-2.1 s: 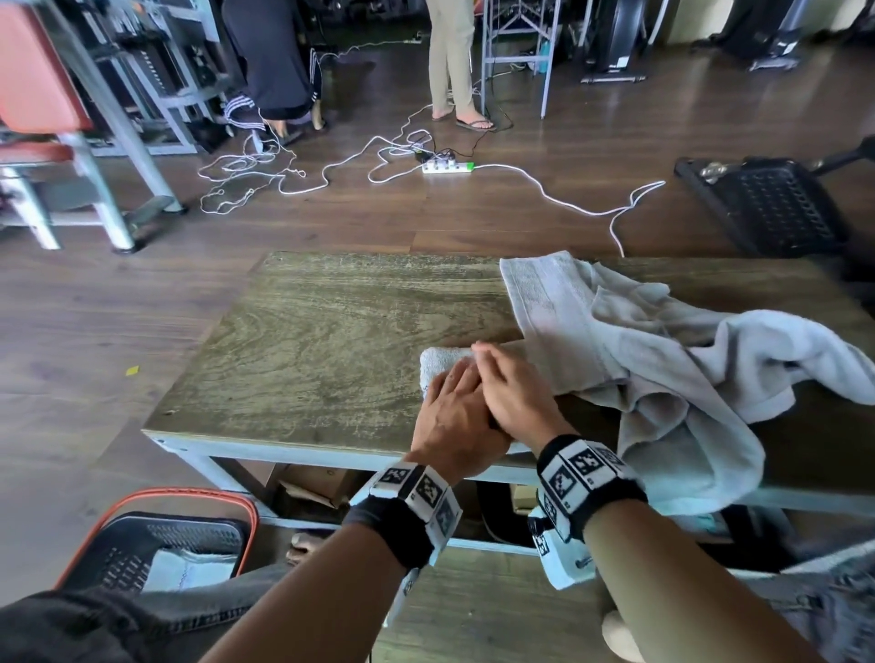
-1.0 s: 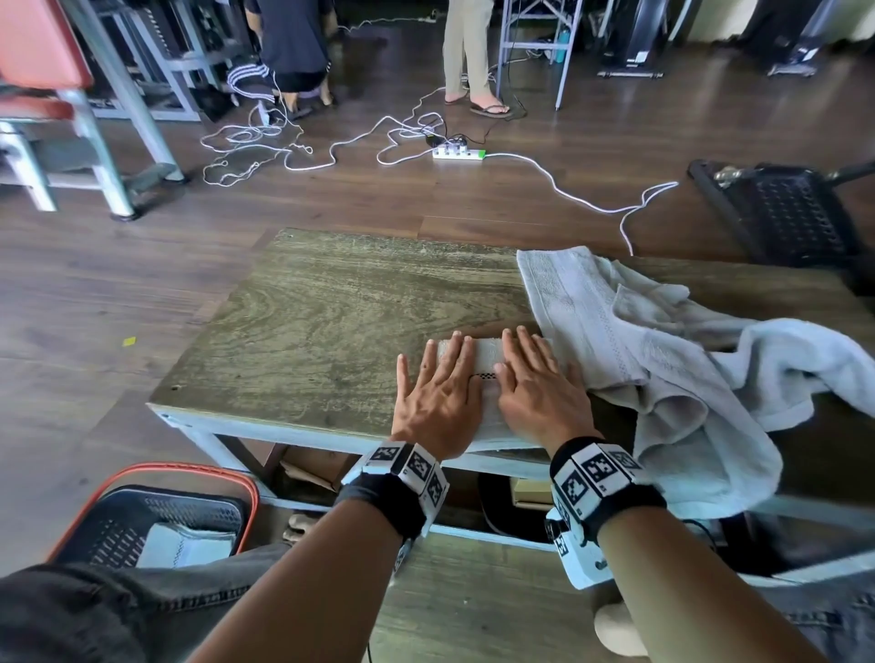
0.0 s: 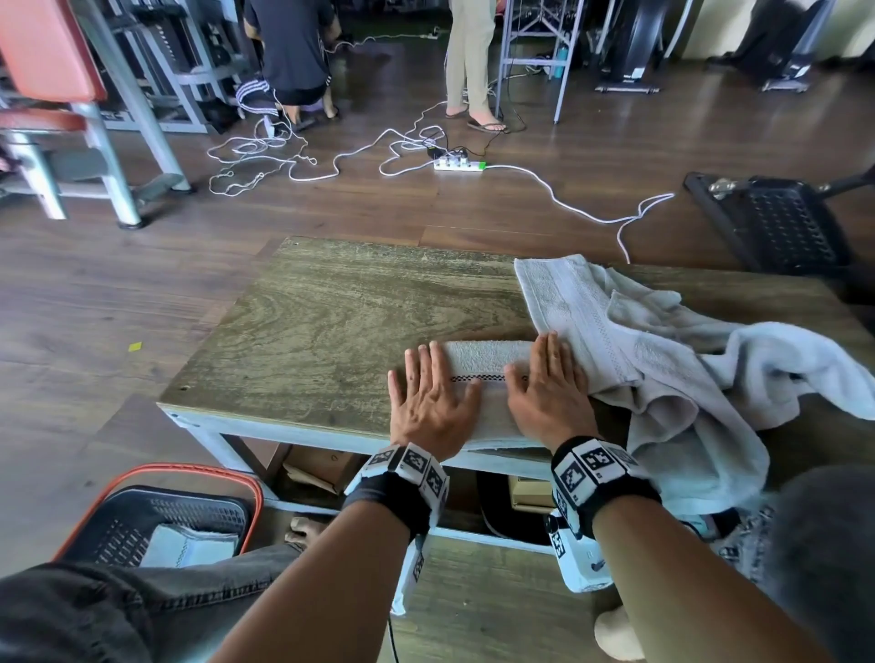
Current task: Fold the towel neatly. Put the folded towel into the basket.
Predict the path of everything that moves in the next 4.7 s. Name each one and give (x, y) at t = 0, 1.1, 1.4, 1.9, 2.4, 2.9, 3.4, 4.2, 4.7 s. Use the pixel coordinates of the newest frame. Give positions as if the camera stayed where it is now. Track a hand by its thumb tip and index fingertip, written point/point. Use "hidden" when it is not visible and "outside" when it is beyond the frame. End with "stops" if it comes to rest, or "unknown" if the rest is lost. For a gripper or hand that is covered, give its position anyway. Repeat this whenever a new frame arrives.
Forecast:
small white towel with checkered stripe: (489, 387) (385, 405) (166, 435) outside outside outside outside (40, 632) hidden
left hand: (475, 375)/(432, 342) (379, 383)/(372, 344) (141, 337)/(178, 366) outside outside outside outside outside/(4, 488) (171, 343)/(175, 374)
right hand: (509, 365)/(544, 333) (443, 322)/(454, 319) (290, 305)/(332, 274) outside outside (122, 615)/(105, 618) (119, 655)/(120, 645) (11, 428)/(27, 435) (197, 304)/(210, 337)

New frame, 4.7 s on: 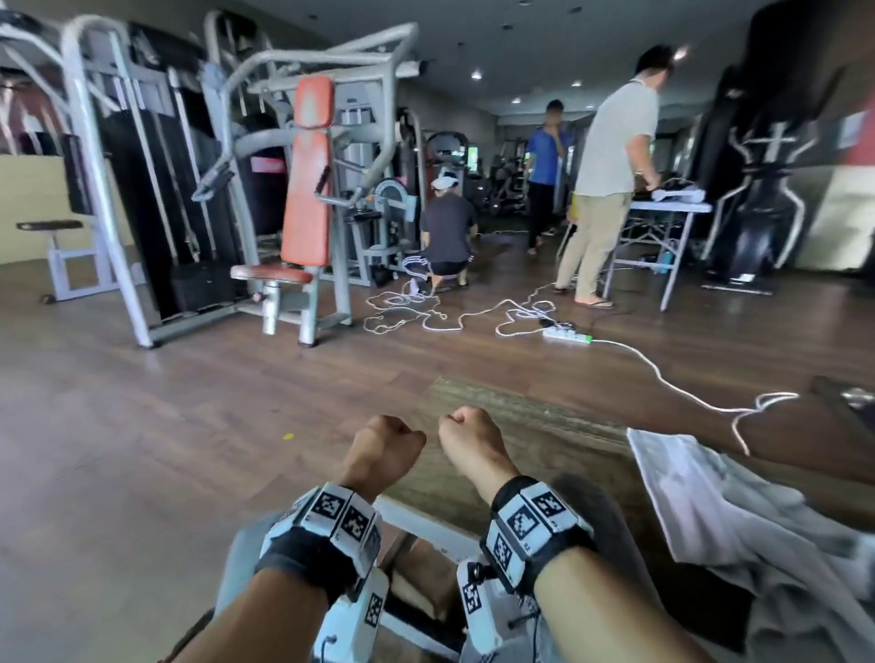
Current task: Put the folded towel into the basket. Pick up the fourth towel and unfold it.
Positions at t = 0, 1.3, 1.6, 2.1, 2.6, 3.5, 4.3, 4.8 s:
light grey towel with checkered stripe: (711, 526) (761, 519) (747, 510) (737, 479) (650, 458) (644, 464) (660, 478) (650, 478)
left hand: (418, 436)/(412, 457) (693, 557)/(692, 543) (689, 526)/(668, 531) (677, 495)/(676, 475) (614, 448)/(612, 449) (614, 462)/(598, 458) (615, 482)/(612, 462) (593, 460)/(596, 465)
right hand: (442, 417)/(440, 438) (740, 588)/(737, 568) (743, 575)/(758, 556) (664, 500)/(658, 495) (643, 488)/(660, 462) (627, 479)/(635, 433) (655, 471)/(657, 456) (654, 472)/(665, 447)

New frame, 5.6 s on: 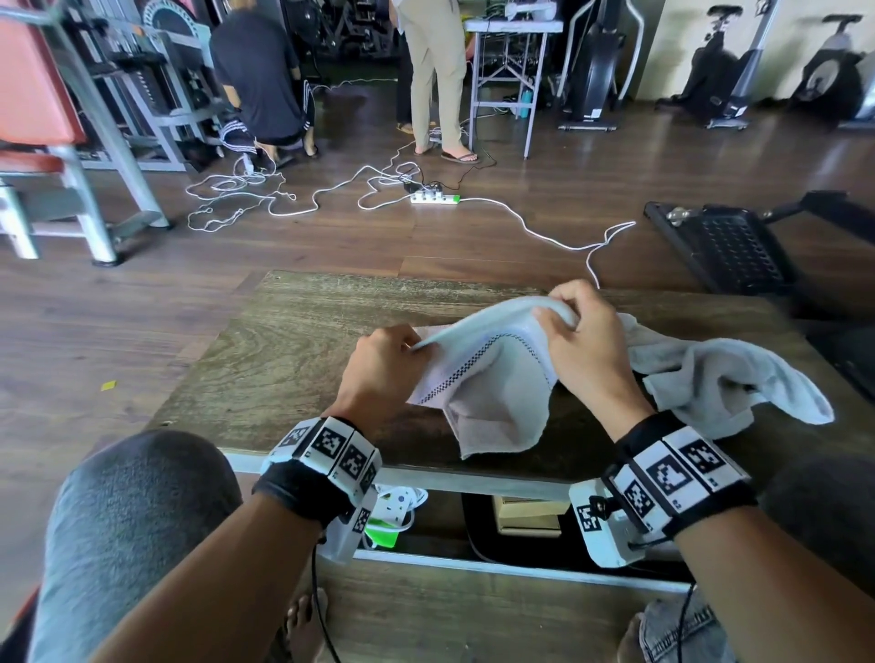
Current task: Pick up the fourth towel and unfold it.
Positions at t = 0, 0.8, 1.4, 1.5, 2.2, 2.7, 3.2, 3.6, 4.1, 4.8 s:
light grey towel with checkered stripe: (492, 372) (469, 376) (466, 428) (468, 436) (461, 215) (443, 211) (435, 244) (446, 271) (445, 342) (442, 468)
left hand: (427, 347)/(419, 361) (446, 407)/(456, 397) (445, 412)/(445, 421) (438, 417)/(438, 437) (371, 178)/(371, 189) (363, 159)/(370, 162) (352, 225)/(356, 226) (340, 251)/(340, 260) (306, 319)/(289, 346) (297, 385)/(248, 420)
right hand: (541, 309)/(547, 304) (482, 410)/(466, 401) (487, 416)/(489, 428) (485, 414)/(487, 431) (540, 177)/(542, 193) (523, 173)/(516, 166) (514, 229)/(518, 247) (534, 269)/(554, 290) (584, 328)/(600, 355) (582, 394)/(569, 404)

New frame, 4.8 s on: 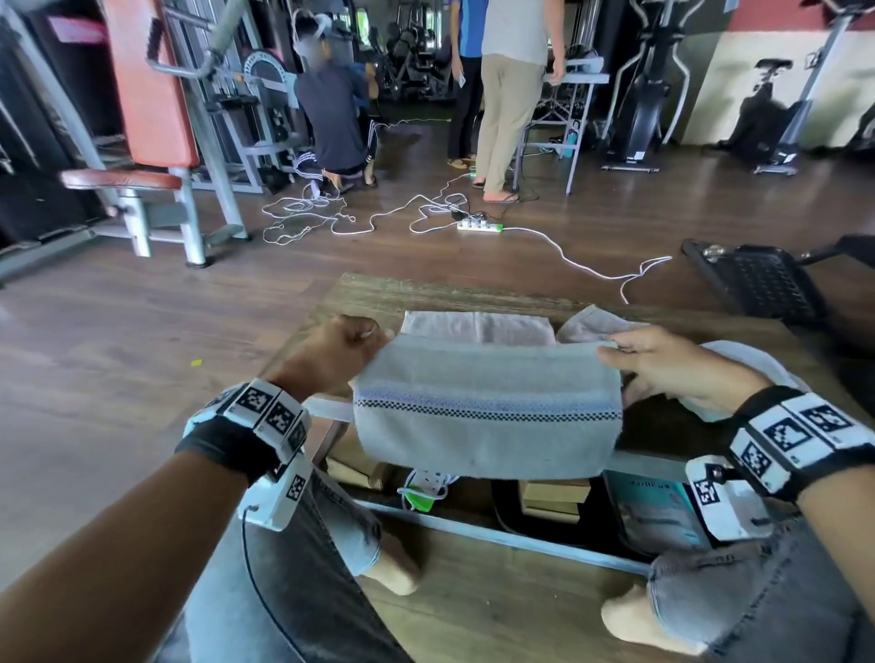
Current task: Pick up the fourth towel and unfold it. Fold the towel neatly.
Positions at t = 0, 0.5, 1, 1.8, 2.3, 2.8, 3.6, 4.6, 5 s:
light grey towel with checkered stripe: (488, 399) (482, 379) (480, 384) (482, 352) (486, 332) (495, 380) (497, 370) stops
left hand: (394, 330)/(356, 354) (402, 300)/(396, 314) (411, 298)/(410, 307) (425, 288)/(416, 282) (418, 263)/(409, 256) (512, 370)/(505, 355) (514, 338)/(508, 333) (513, 318)/(508, 323) (512, 316)/(505, 328)
right hand: (595, 354)/(585, 365) (572, 321)/(570, 327) (541, 315)/(538, 319) (571, 297)/(565, 295) (571, 268)/(567, 261) (522, 357)/(514, 349) (527, 320)/(518, 318) stops

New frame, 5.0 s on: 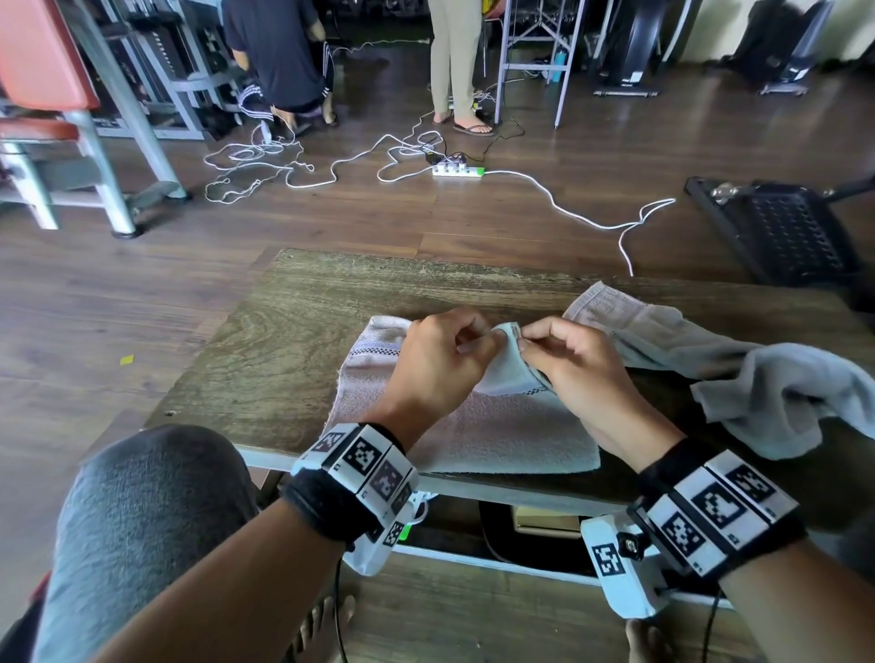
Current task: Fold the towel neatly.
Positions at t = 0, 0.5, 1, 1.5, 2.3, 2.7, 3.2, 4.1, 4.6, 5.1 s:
light grey towel with checkered stripe: (481, 410) (482, 411) (482, 412) (480, 414) (480, 414) (480, 417) (498, 404) (509, 412) stops
left hand: (498, 332)/(487, 349) (499, 341)/(491, 360) (501, 342)/(496, 358) (506, 345)/(499, 360) (506, 349)/(504, 367) (506, 366)/(469, 382) (469, 359)/(455, 367) (405, 348)/(409, 341) (392, 335)/(404, 328) (382, 336)/(386, 327)
right hand: (515, 340)/(509, 339) (515, 340)/(507, 342) (506, 345)/(505, 342) (508, 339)/(506, 342) (510, 345)/(507, 344) (518, 343)/(512, 346) (610, 296)/(598, 296) (672, 315)/(666, 311) (668, 318)/(663, 321) (667, 318)/(659, 316)

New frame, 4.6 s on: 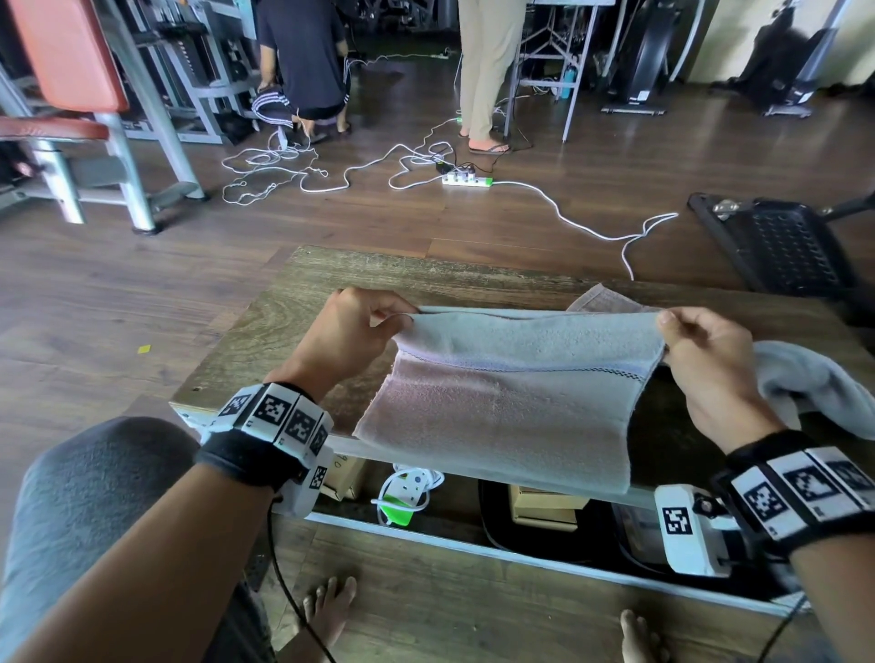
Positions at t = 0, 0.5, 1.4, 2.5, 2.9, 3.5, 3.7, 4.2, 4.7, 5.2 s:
light grey towel with checkered stripe: (509, 394) (511, 393) (496, 239) (472, 447) (463, 412) (464, 410) (464, 411) (459, 374) (456, 388) (457, 389)
left hand: (406, 319)/(417, 313) (397, 320)/(401, 312) (320, 213)/(318, 217) (341, 442)/(336, 451) (349, 369)/(343, 372) (364, 360)/(356, 362) (367, 364)/(361, 359) (355, 315)/(350, 318) (346, 418)/(340, 410) (343, 393)/(328, 416)
right hand: (658, 312)/(654, 314) (657, 311)/(650, 310) (666, 213)/(655, 219) (608, 407)/(604, 418) (573, 349)/(583, 370) (564, 358)/(565, 365) (558, 357)/(561, 373) (584, 324)/(577, 334) (578, 413)/(582, 408) (579, 398)/(592, 424)

